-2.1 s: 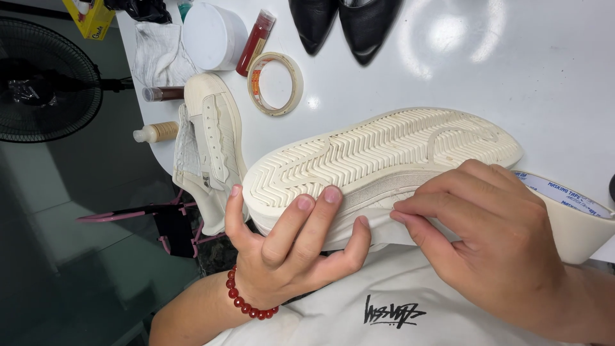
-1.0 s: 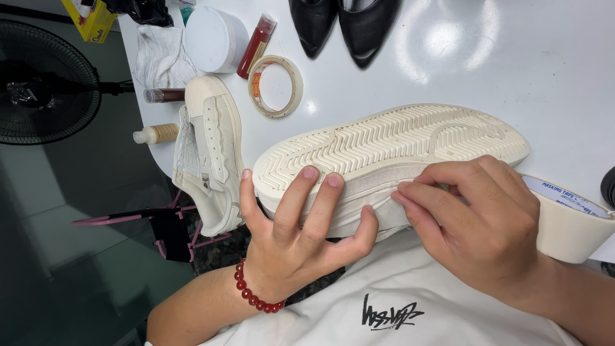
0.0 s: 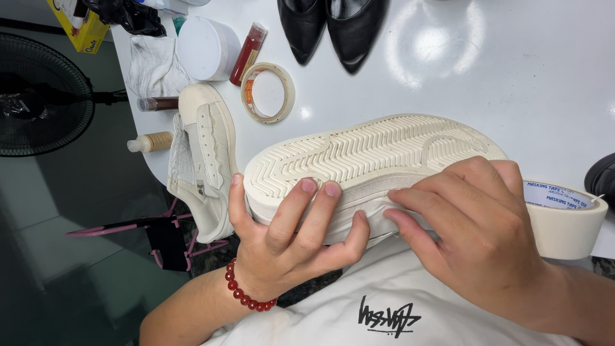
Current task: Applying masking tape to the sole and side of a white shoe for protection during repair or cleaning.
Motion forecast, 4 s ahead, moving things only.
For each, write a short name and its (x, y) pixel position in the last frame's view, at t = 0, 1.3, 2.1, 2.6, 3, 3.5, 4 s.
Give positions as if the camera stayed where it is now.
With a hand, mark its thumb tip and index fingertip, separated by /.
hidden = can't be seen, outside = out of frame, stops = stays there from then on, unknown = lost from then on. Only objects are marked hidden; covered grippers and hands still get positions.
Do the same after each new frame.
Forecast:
white sneaker: (373, 175) (371, 177) (375, 175) (370, 180) (366, 180) (363, 178) (361, 173)
right hand: (392, 219)/(397, 201) (401, 216)/(387, 211) (391, 224)/(378, 213) (391, 236)/(394, 209) (397, 231)/(399, 209) (425, 229)/(393, 206) (424, 231)/(388, 207)

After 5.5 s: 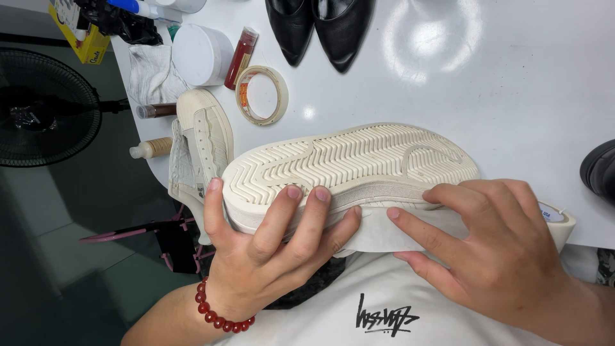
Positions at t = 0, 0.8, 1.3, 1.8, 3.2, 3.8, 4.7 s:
white sneaker: (351, 185) (343, 203) (343, 201) (346, 197) (333, 204) (319, 200) (320, 252)
wide masking tape roll: (555, 221) hidden hidden hidden (535, 110) (546, 65) (545, 92)
left hand: (333, 230)/(347, 212) (335, 239)/(351, 219) (333, 237)/(349, 213) (327, 233)/(350, 210) (314, 235)/(312, 232) (303, 231)/(306, 231) (301, 279)/(251, 294)
right hand: (402, 260)/(393, 217) (365, 225)/(372, 217) (366, 226)/(372, 225) (371, 227)/(376, 223) (609, 41)/outside outside (383, 271)/(384, 261)

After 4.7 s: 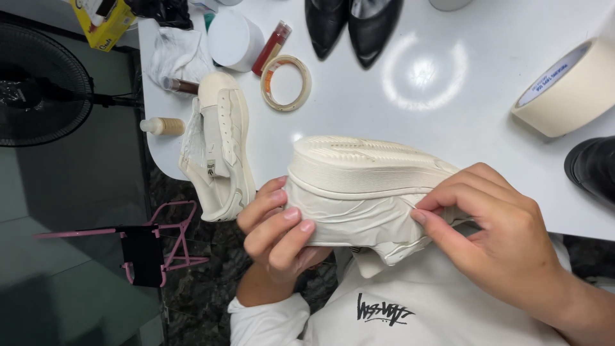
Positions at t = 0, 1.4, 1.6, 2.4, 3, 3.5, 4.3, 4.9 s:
white sneaker: (370, 197) (425, 217) (428, 213) (432, 209) (429, 214) (430, 216) (421, 219) (417, 214)
left hand: (349, 221)/(315, 222) (376, 262)/(364, 214) (376, 266)/(367, 220) (373, 263)/(364, 221) (367, 266)/(362, 222) (365, 263)/(359, 222) (356, 252)/(352, 219) (354, 248)/(350, 216)
right hand: (420, 218)/(422, 208) (442, 245)/(442, 230) (441, 244)/(444, 229) (424, 251)/(423, 244) (434, 248)/(430, 235) (436, 266)/(430, 233) (422, 293)/(422, 248) (415, 272)/(417, 261)

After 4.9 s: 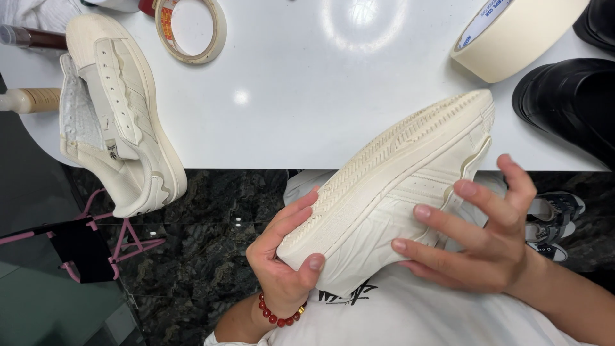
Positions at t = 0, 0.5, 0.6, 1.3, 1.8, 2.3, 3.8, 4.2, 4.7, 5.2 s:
white sneaker: (389, 197) (394, 190) (394, 191) (308, 336) (324, 292) (320, 255) (281, 179) (294, 94) (226, 93) (218, 110)
left hand: (320, 250)/(312, 208) (327, 242)/(316, 197) (324, 255)/(311, 198) outside unknown
right hand: (392, 264)/(395, 256) (374, 272)/(362, 269) (383, 268)/(370, 261) (377, 254)/(344, 246) (343, 162)/(287, 68) (357, 232)/(299, 56) unknown

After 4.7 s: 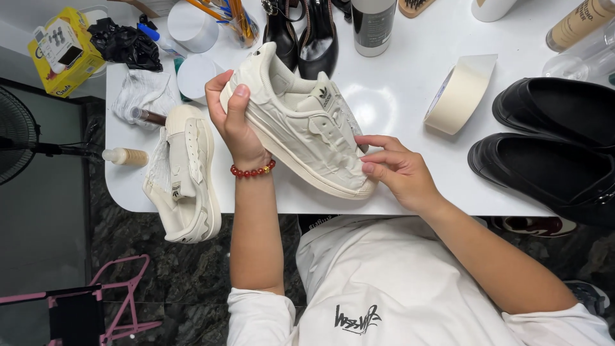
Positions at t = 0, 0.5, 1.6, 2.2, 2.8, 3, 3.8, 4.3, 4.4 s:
white sneaker: (298, 125) (293, 132) (297, 146) (303, 161) (307, 162) (303, 160) (313, 152) (302, 152) (304, 147)
left hand: (240, 89)/(232, 73) (220, 121)/(214, 97) (232, 159)/(218, 126) (234, 147)/(226, 133) (247, 141)/(233, 132) (252, 138)/(236, 131) (249, 110)/(243, 107) (208, 111)/(238, 93) (204, 112)/(234, 90)
right hand: (365, 169)/(358, 162) (360, 179)/(366, 167) (357, 192)/(358, 179) (347, 186)/(349, 187) (341, 178)/(335, 171) (332, 182)/(324, 158) (319, 167)/(314, 161) (373, 183)/(364, 178) (379, 189)/(369, 180)

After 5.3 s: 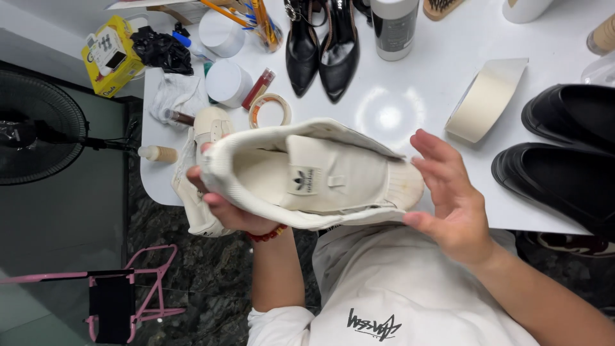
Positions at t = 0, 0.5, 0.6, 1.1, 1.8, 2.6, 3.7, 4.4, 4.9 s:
white sneaker: (309, 173) (360, 194) (361, 191) (351, 190) (379, 181) (385, 179) (379, 205) (383, 212) (397, 210)
wide masking tape roll: (482, 104) (482, 104) (482, 104) (482, 104) (482, 104) (482, 104) (468, 103) (455, 129) (461, 132)
left hand: (209, 198)/(203, 164) (272, 229)/(274, 178) (264, 217)/(269, 157) (276, 235)/(274, 207) (355, 259)/(327, 216) (359, 257)/(319, 202) (330, 172)/(357, 140) (343, 182)/(366, 153) (421, 141)/(444, 80)
right hand: (398, 220)/(400, 176) (401, 179)/(414, 163) (400, 187)/(414, 174) (401, 177)/(450, 157) (405, 131)/(376, 131) (395, 180)/(375, 169) (496, 52)/(507, 35) (471, 111)/(480, 63) (476, 104)/(487, 44)

